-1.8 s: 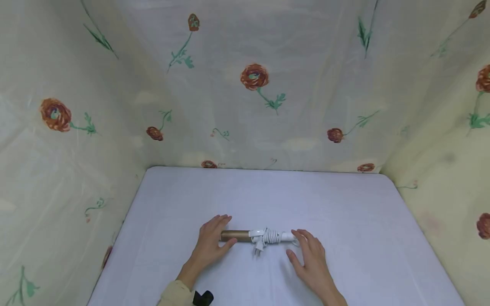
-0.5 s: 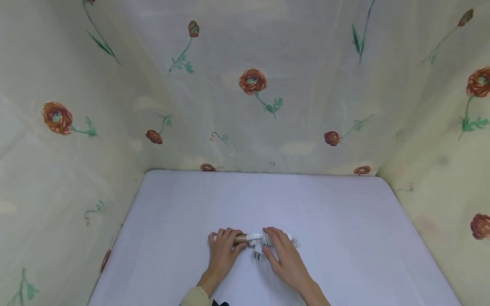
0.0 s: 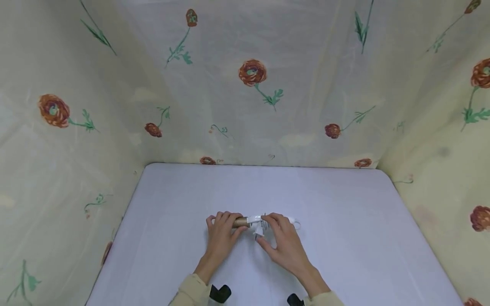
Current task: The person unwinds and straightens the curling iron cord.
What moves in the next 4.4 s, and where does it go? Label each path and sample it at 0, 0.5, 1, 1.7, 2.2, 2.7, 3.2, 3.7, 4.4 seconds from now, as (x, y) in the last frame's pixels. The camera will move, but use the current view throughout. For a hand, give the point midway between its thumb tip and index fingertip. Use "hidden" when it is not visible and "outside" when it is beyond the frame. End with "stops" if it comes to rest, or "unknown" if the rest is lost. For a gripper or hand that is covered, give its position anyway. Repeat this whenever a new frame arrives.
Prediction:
right hand: (268, 223) (265, 222) (272, 218) (279, 204) (283, 204) (286, 206) (284, 211) (287, 220) (281, 227)

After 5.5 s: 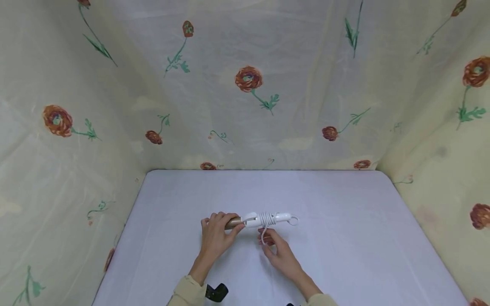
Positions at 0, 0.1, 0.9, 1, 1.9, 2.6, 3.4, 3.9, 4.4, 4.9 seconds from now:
white and gold curling iron with cord: (252, 220) (252, 220) (250, 221) (249, 221) (249, 225) (250, 231) (248, 234) (250, 230) (250, 228) (250, 224)
right hand: (269, 233) (268, 232) (276, 231) (277, 233) (283, 219) (285, 207) (287, 205) (288, 212) (289, 220) (286, 225)

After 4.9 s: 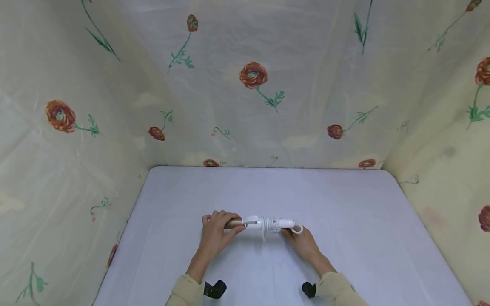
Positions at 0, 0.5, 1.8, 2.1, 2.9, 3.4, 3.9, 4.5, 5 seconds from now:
right hand: (289, 224) (286, 230) (279, 246) (277, 249) (276, 254) (276, 253) (275, 251) (275, 248) (277, 245)

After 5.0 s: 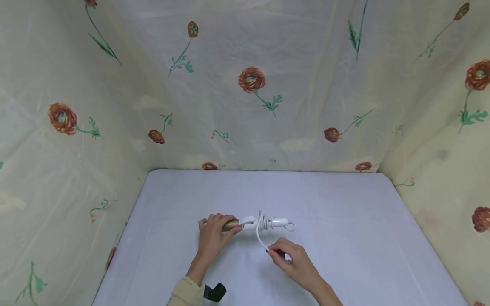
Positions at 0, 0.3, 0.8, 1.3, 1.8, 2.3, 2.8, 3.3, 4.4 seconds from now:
right hand: (276, 246) (276, 244) (280, 234) (281, 223) (282, 215) (284, 209) (287, 207) (288, 207) (284, 226)

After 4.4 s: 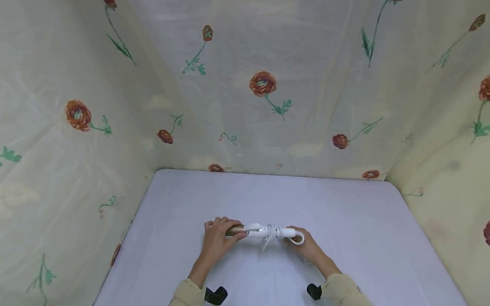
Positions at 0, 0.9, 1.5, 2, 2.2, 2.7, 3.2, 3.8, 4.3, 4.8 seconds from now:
right hand: (289, 231) (279, 247) (270, 244) (272, 244) (273, 245) (278, 244) (283, 238) (286, 223) (285, 217) (286, 213)

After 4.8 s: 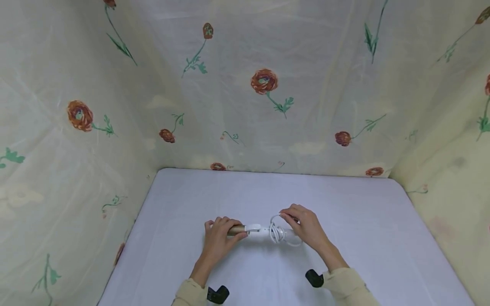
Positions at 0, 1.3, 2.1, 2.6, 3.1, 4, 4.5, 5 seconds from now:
right hand: (288, 211) (289, 215) (288, 232) (284, 240) (282, 243) (285, 240) (288, 235) (291, 229)

